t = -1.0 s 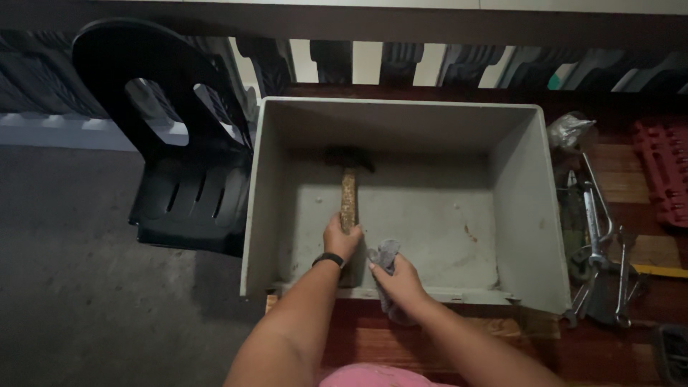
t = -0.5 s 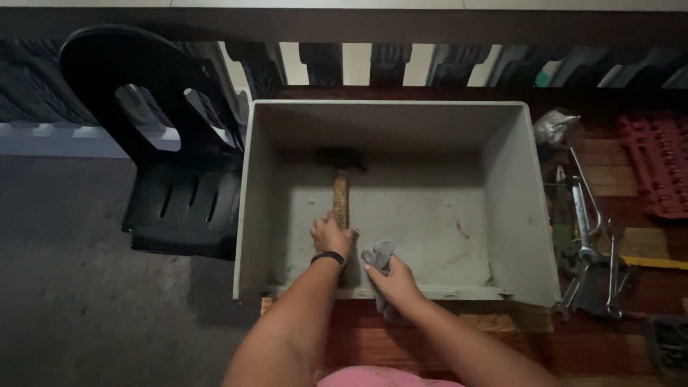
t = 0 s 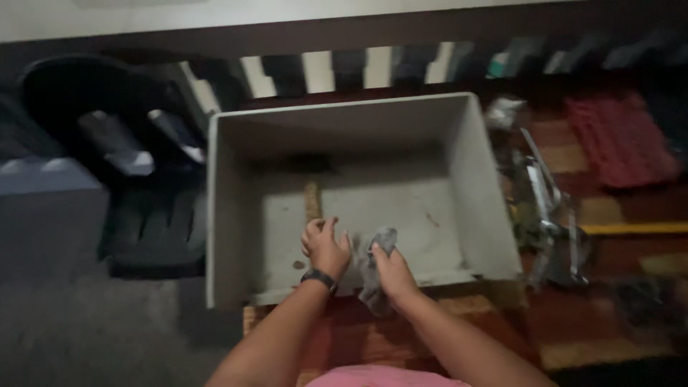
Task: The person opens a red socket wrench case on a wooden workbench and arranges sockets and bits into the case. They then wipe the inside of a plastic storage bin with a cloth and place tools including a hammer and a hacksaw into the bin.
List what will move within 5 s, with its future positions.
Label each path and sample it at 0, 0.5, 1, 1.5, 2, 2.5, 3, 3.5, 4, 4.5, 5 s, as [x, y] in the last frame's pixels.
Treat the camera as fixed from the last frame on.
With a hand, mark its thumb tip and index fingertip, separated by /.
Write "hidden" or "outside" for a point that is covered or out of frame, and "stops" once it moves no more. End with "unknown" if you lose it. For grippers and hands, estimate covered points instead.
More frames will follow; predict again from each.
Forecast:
gray cloth: [376, 263] [515, 250] [603, 296] [560, 288] [582, 296] [568, 295] [570, 295] [578, 299] [626, 291] [683, 305] [658, 275]
yellow hacksaw: [634, 228] [634, 228] [634, 228] [634, 228] [634, 228] [634, 228] [634, 228] [636, 229] [651, 204] [655, 167] [574, 139]
silver combination wrench: [573, 242] [573, 242] [573, 242] [573, 242] [569, 225] [578, 200] [565, 199] [561, 203] [552, 200] [552, 200] hidden
left hand: [346, 235]/[335, 220] [498, 232]/[504, 220] [612, 285]/[624, 273] [585, 265]/[572, 256] [582, 257]/[569, 244] [592, 231]/[591, 221] [587, 233]/[582, 226] [598, 245]/[585, 230] [611, 245]/[592, 232] [645, 222]/[634, 227] [591, 207]/[563, 202]
right hand: [376, 245]/[368, 248] [515, 242]/[501, 236] [590, 278]/[586, 276] [574, 267]/[574, 266] [597, 273]/[589, 266] [592, 282]/[579, 281] [594, 280]/[577, 279] [600, 281]/[588, 285] [639, 278]/[634, 282] outside/[678, 280] outside/[674, 245]

